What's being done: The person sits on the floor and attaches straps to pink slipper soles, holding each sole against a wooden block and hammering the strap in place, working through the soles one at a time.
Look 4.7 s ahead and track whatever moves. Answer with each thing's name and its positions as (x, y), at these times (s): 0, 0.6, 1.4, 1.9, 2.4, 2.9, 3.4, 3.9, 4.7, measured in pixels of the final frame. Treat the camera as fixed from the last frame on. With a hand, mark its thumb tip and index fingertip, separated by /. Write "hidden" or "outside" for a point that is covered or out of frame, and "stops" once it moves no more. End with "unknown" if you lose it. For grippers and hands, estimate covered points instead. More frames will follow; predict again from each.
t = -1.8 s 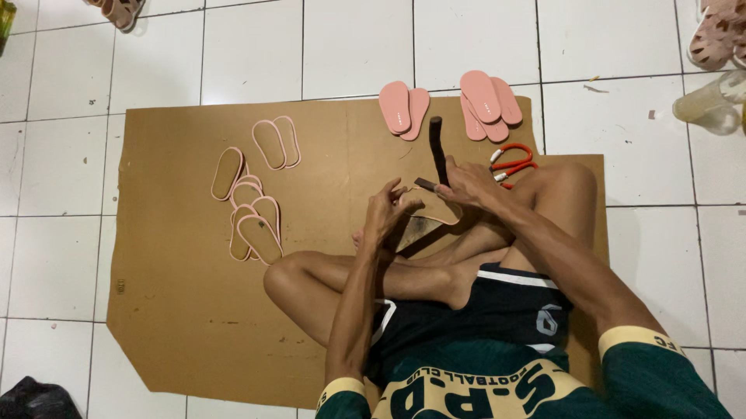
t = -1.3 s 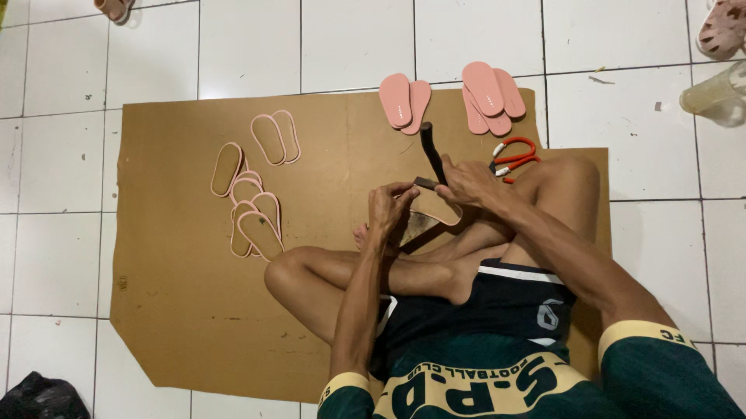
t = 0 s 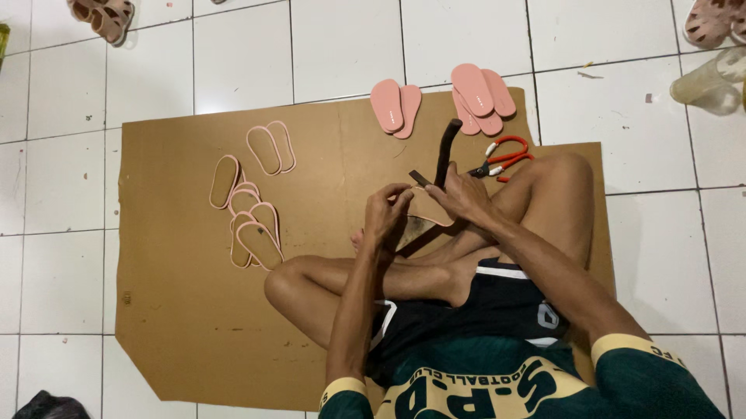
dark-handled hammer: (443, 163) (439, 168) (438, 157) (432, 158) stops
right hand: (425, 189)/(453, 173) (437, 198)/(454, 173) (434, 186)/(453, 163) (435, 189)/(446, 158) stops

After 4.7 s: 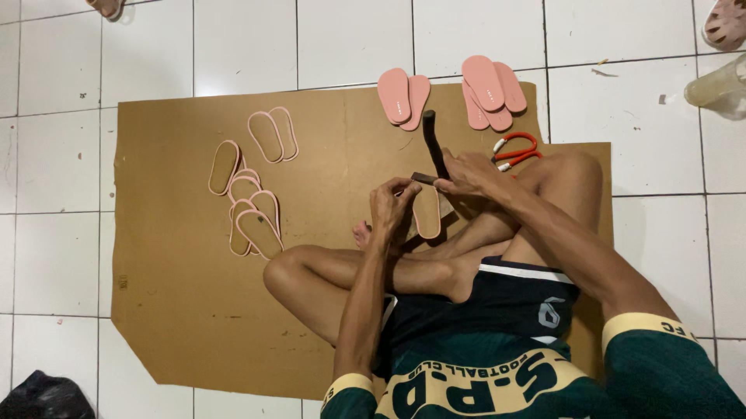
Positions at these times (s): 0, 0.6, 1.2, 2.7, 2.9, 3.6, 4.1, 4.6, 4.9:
pink slipper sole with tan insole: (427, 211) (425, 210) (420, 210) (418, 207) (419, 204) (419, 207) (418, 203) (418, 205) (415, 197)

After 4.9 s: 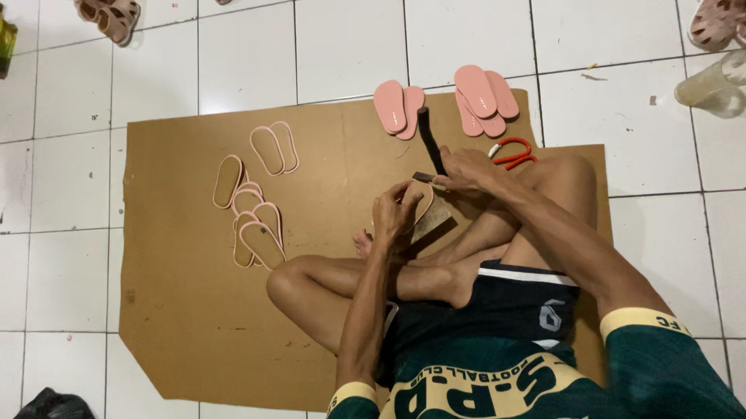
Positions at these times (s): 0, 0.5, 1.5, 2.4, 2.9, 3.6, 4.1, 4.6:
dark-handled hammer: (432, 148) (427, 156) (431, 152) (429, 151) (429, 150) (428, 159) (422, 159) (417, 155)

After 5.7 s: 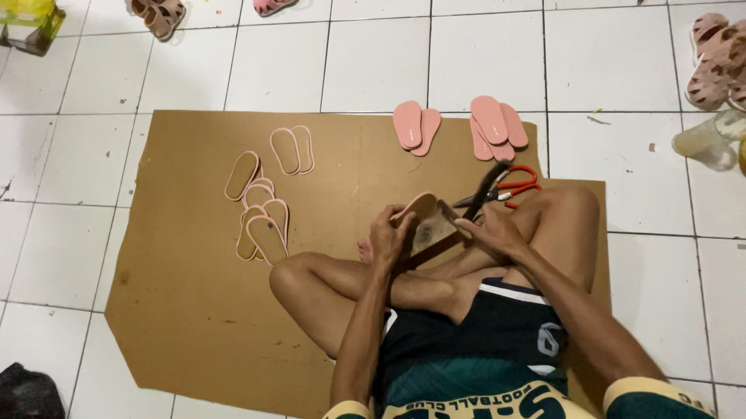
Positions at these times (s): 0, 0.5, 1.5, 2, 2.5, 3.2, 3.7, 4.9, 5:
dark-handled hammer: (479, 198) (516, 198) (549, 202) (529, 204) (472, 200) (466, 196) (481, 200) (463, 197) (450, 210)
pink slipper sole with tan insole: (414, 212) (441, 223) (438, 227) (426, 229) (414, 229) (422, 234) (420, 229) (417, 221) (417, 221)
left hand: (415, 210)/(406, 205) (440, 230)/(424, 210) (440, 249)/(444, 239) (429, 242)/(423, 233) (417, 217)/(397, 204) (427, 227)/(414, 208) (424, 220)/(415, 206) (435, 225)/(420, 199) (436, 226)/(420, 199)
right hand: (455, 222)/(465, 203) (459, 218)/(466, 208) (487, 222)/(492, 201) (472, 225)/(476, 210) (446, 219)/(463, 208) (453, 217)/(464, 220) (464, 216)/(472, 226) (460, 207)/(462, 193) (456, 219)/(453, 203)

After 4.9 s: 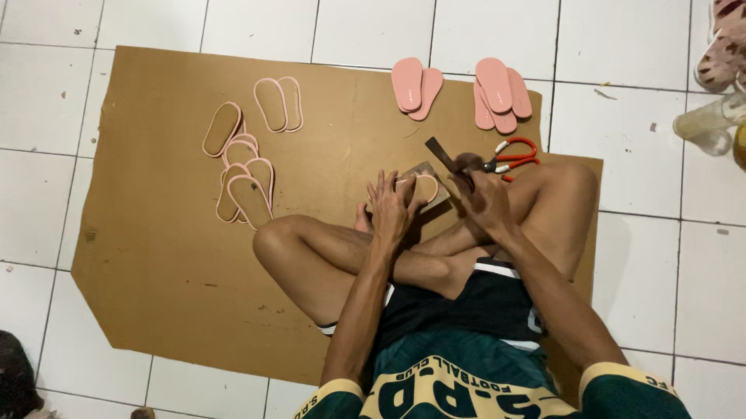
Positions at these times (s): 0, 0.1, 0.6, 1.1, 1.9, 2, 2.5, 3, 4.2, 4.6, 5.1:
dark-handled hammer: (459, 168) (443, 180) (458, 175) (458, 175) (438, 170) (436, 166) (436, 164) (468, 166) (442, 175) (422, 184) (473, 161)
pink slipper sole with tan insole: (409, 190) (408, 190) (404, 187) (419, 192) (423, 198) (422, 198) (422, 199) (406, 188) (411, 185) (413, 186) (405, 197)
left hand: (427, 195)/(413, 167) (427, 197)/(413, 167) (416, 197)/(376, 172) (416, 196)/(398, 172) (422, 201)/(412, 176) (425, 198)/(410, 176) (434, 207)/(410, 181) (417, 190)/(379, 160) (408, 195)/(383, 177) (407, 198)/(389, 182) (416, 205)/(402, 183)
right hand: (454, 178)/(458, 164) (449, 191)/(447, 173) (458, 186)/(460, 170) (458, 189)/(464, 171) (443, 188)/(443, 177) (447, 177)/(447, 164) (445, 168)/(441, 150) (447, 185)/(454, 184) (437, 193)/(440, 179) (435, 199)/(434, 185) (453, 179)/(455, 187)

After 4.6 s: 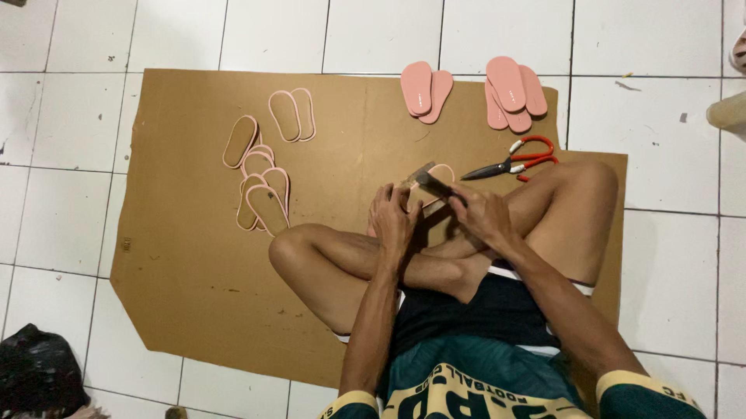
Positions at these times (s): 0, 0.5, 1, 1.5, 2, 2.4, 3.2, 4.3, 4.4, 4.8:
dark-handled hammer: (437, 186) (488, 161) (434, 173) (443, 190) (461, 181) (538, 191) (537, 201) (585, 195) (604, 197) (609, 198)
pink slipper sole with tan insole: (428, 189) (421, 200) (420, 200) (417, 199) (418, 199) (416, 206) (438, 212) (454, 202) (461, 182) (472, 174)
left hand: (422, 200)/(403, 186) (431, 207)/(416, 185) (433, 204)/(418, 184) (432, 200)/(410, 185) (425, 194)/(397, 171) (414, 211)/(405, 202) (425, 208)/(424, 186) (447, 191)/(434, 158) (444, 176)/(431, 148) (460, 156)/(455, 143)
right hand: (451, 200)/(449, 186) (468, 180)/(471, 188) (444, 193)/(447, 187) (449, 209)/(451, 196) (455, 198)/(458, 193) (493, 210)/(491, 216) (479, 227)/(476, 214) (507, 208)/(504, 197) (531, 204)/(520, 195) (526, 203)/(527, 189)

